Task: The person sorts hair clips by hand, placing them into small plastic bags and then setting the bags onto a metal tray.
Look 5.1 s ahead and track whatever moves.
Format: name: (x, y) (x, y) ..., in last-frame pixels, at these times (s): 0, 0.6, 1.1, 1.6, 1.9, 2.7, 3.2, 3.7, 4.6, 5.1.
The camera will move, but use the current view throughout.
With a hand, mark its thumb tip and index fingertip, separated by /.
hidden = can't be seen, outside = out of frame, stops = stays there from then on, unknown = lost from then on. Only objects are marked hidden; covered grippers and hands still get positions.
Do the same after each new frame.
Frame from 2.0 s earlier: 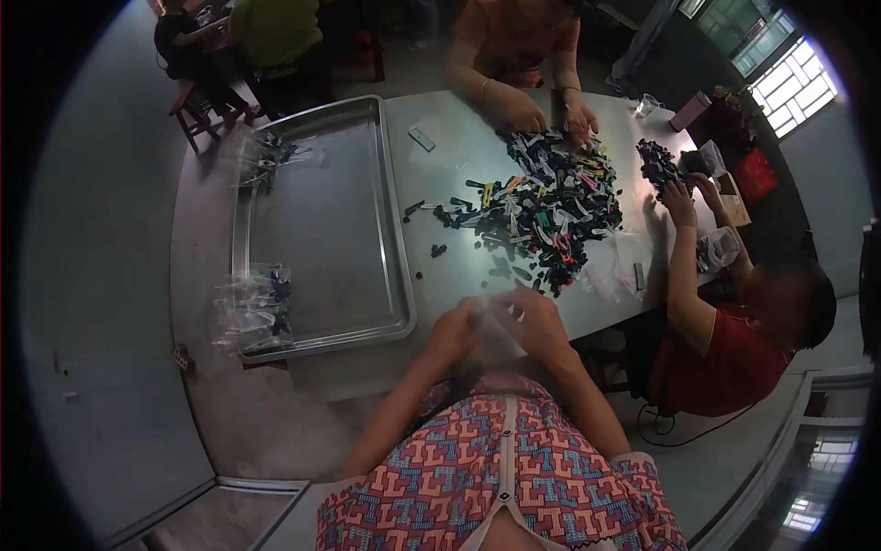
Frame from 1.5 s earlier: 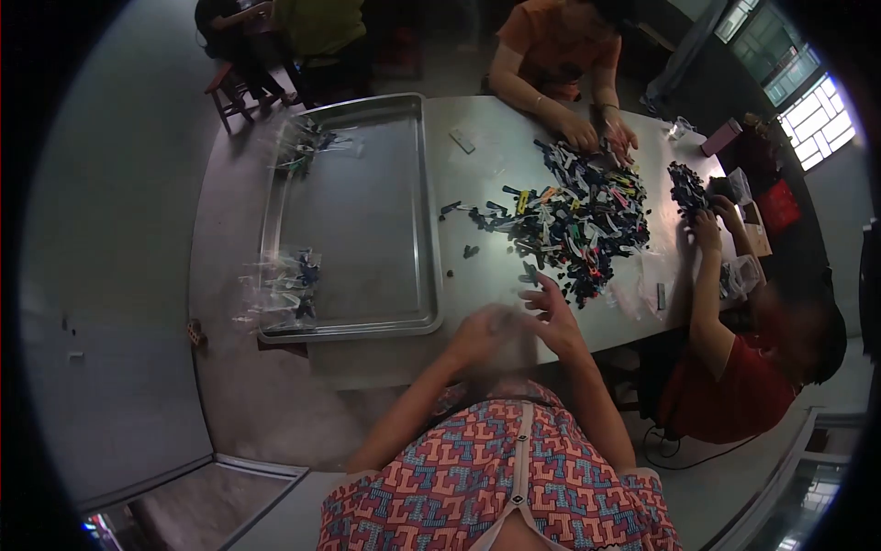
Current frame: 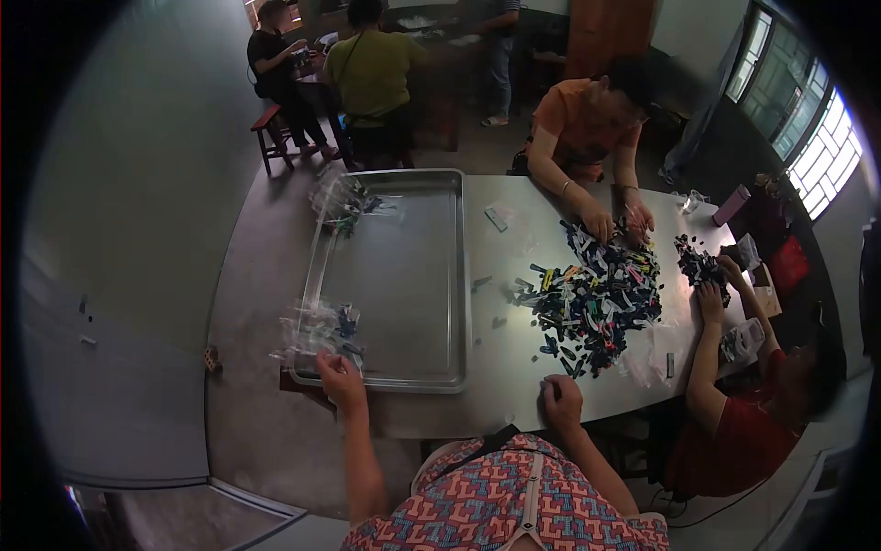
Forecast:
small clear plastic bag: hidden hidden hidden hidden hidden (646, 350) (618, 348) (592, 370) (594, 375) (590, 379)
left hand: (343, 360)/(323, 348) (349, 362)/(336, 350) (351, 363)/(337, 347) (490, 395)/(496, 384) (532, 400)/(539, 393) (524, 395)/(525, 390) (554, 371)/(557, 380) (566, 361)/(572, 362) (602, 382)/(595, 337) (579, 370)/(581, 346)
right hand: (549, 385)/(550, 380) (552, 385)/(553, 381) (552, 385)/(553, 381) (556, 386)/(556, 384) (574, 389)/(573, 382) (664, 345)/(665, 342) (637, 365)/(637, 356) (618, 367)/(628, 339) (596, 371)/(594, 369) (590, 376)/(597, 372)

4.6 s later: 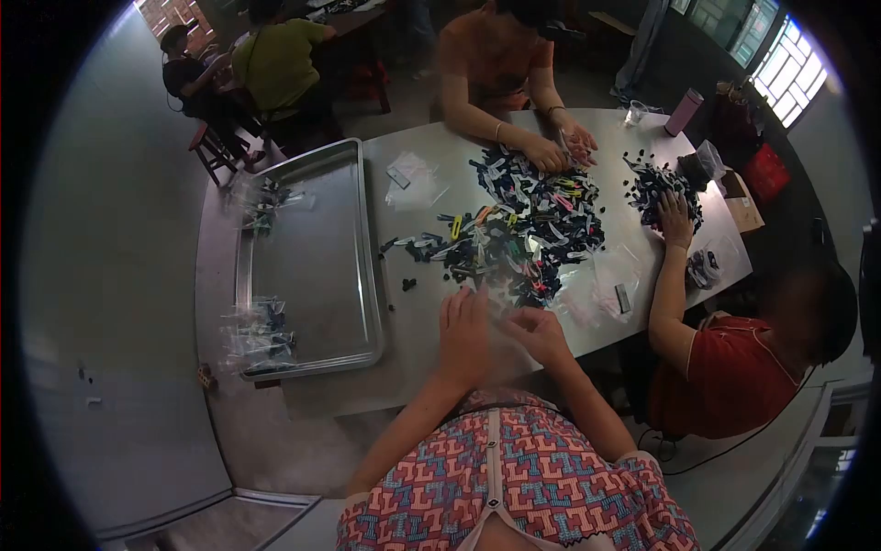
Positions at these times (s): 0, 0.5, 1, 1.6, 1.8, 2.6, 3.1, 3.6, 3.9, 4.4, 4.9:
small clear plastic bag: (498, 331) (498, 335) (495, 341) (488, 341) (482, 342) (463, 346) (447, 344) (418, 349) (420, 343) (442, 337) (433, 334)
small dark hair clip: (409, 284) (409, 284) (409, 284) (409, 284) (409, 284) (409, 284) (409, 284) (403, 281) (445, 284) hidden hidden
dark hair clip: hidden hidden hidden hidden hidden hidden hidden hidden hidden (464, 294) (430, 316)
left hand: (511, 337)/(485, 289) (485, 325)/(480, 299) (482, 336)/(475, 303) (474, 328)/(470, 307) (474, 336)/(467, 307) (461, 345)/(456, 308) (447, 345)/(431, 311) (419, 354)/(399, 321) (423, 350)/(404, 317) (440, 343)/(425, 309) (433, 344)/(413, 308)
right hand: (503, 325)/(503, 323) (494, 332)/(505, 325) (493, 333)/(501, 329) (485, 337)/(490, 326) (476, 349)/(473, 331) (449, 367)/(453, 325) (447, 359)/(451, 320) (407, 285)/(401, 277) (440, 296)/(434, 289) (463, 300)/(460, 292) (430, 321)/(424, 314)

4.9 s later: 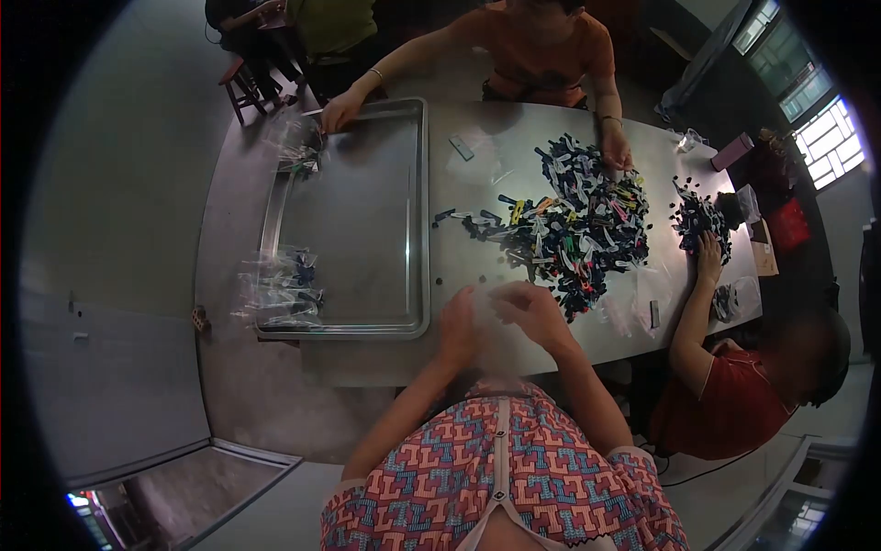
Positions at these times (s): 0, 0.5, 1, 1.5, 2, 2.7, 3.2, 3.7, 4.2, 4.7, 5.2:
small clear plastic bag: (486, 317) (493, 323) (491, 326) (479, 323) (498, 329) (495, 335) (500, 336) (494, 329) stops
dark hair clip: hidden hidden hidden (506, 289) (504, 321) hidden hidden hidden hidden hidden hidden
dark hair clip: hidden hidden hidden hidden hidden (536, 298) (536, 298) (538, 297) (537, 300) (536, 299) (514, 321)
left hand: (482, 327)/(471, 287) (488, 329)/(483, 289) (481, 332)/(476, 294) (475, 333)/(464, 296) (491, 335)/(486, 296) (494, 337)/(482, 300) (493, 341)/(491, 306) (488, 336)/(487, 306) (490, 334)/(487, 303) stops
right hand: (497, 305)/(490, 296) (492, 321)/(489, 318) (499, 313)/(496, 305) (499, 296)/(501, 290) (495, 327)/(497, 321) (504, 338)/(500, 335) (505, 339)/(502, 334) (540, 298)/(542, 288) (537, 301)/(542, 298) (539, 299)/(536, 290) (514, 328)/(511, 321)

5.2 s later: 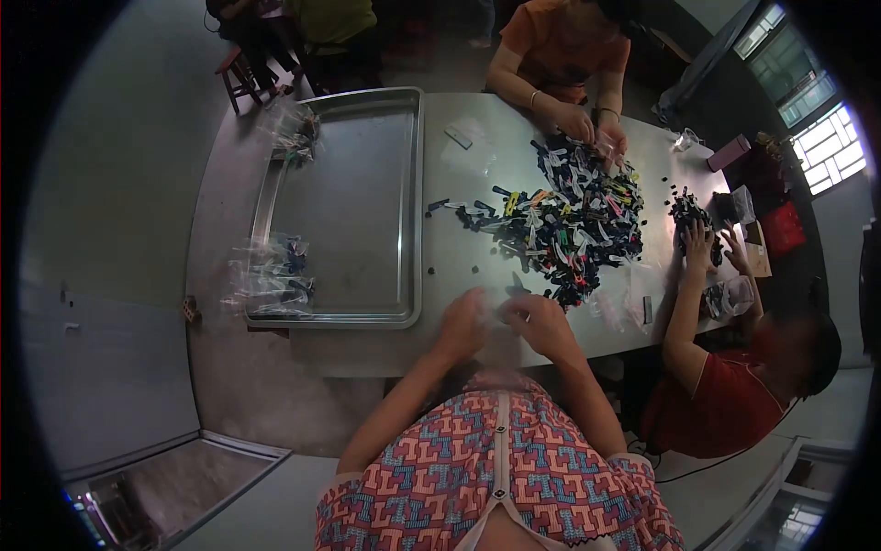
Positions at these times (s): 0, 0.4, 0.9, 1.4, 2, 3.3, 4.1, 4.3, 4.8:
small clear plastic bag: (493, 317) (494, 317) (494, 316) (493, 319) (496, 321) (382, 297) (275, 259) stops
dark hair clip: hidden hidden hidden (527, 290) (506, 314) hidden hidden hidden hidden
left hand: (484, 325)/(483, 289) (483, 326)/(486, 289) (488, 326)/(486, 292) (486, 328)/(485, 295) (493, 328)/(492, 296) (368, 288)/(364, 284) (300, 260)/(269, 243) (397, 300)/(397, 283) (466, 330)/(470, 322)
right hand: (506, 319)/(504, 311) (506, 307)/(505, 298) (515, 294)/(516, 285) (523, 291)/(530, 289) (505, 316)/(509, 311) (500, 307)/(496, 304) (516, 312)/(516, 309) (544, 306)/(546, 301) (636, 290)/(637, 289)

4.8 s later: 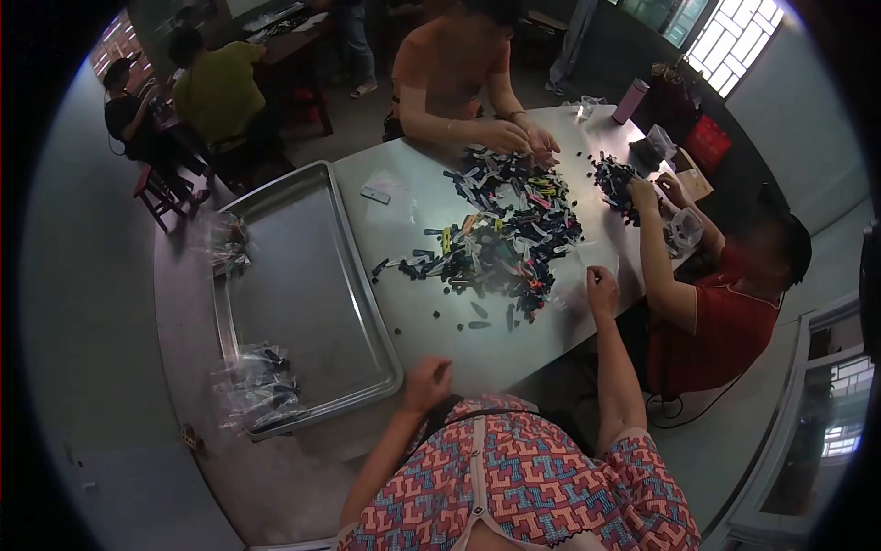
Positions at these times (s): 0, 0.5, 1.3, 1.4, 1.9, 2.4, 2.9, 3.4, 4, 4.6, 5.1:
small clear plastic bag: (574, 289) (581, 276) (483, 363) (488, 363) (477, 371) (484, 354) (501, 351) (494, 357) (484, 359) (480, 363) (476, 359)
left hand: (450, 372)/(450, 363) (447, 371)/(446, 364) (457, 354)/(467, 353) (454, 352)/(465, 348) (457, 354)/(462, 346) (460, 336)/(455, 323) (491, 357)/(483, 339) (484, 357)/(479, 348) (476, 352)/(468, 350) (471, 355)/(463, 351) (468, 359)/(458, 350)
right hand: (590, 269)/(590, 268) (593, 257)/(597, 252) (488, 362)/(478, 344) (502, 346)/(506, 315) (490, 351)/(486, 349) (498, 335)/(496, 334) (506, 340)/(506, 340) (497, 346)/(497, 344) (488, 349)/(489, 335) (479, 354)/(478, 338) (481, 348)/(485, 344)

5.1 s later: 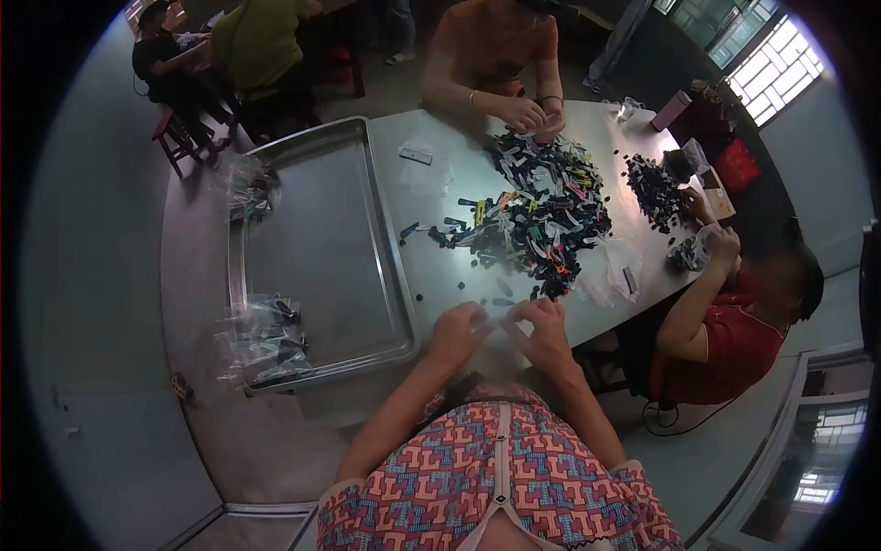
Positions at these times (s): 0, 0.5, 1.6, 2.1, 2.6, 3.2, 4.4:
small clear plastic bag: (500, 336) (495, 334) (486, 347) (490, 344) (490, 347) (497, 348) (478, 332)
left hand: (492, 334)/(481, 325) (486, 326)/(483, 288) (493, 348)/(495, 319) (486, 362)/(498, 318) (487, 359)/(495, 318) (491, 351)/(493, 316) (470, 339)/(470, 304)
right hand: (509, 325)/(514, 321) (497, 330)/(491, 308) (492, 343)/(489, 334) (494, 355)/(488, 350) (489, 359)/(484, 353) (498, 356)/(490, 348) (521, 310)/(523, 303)

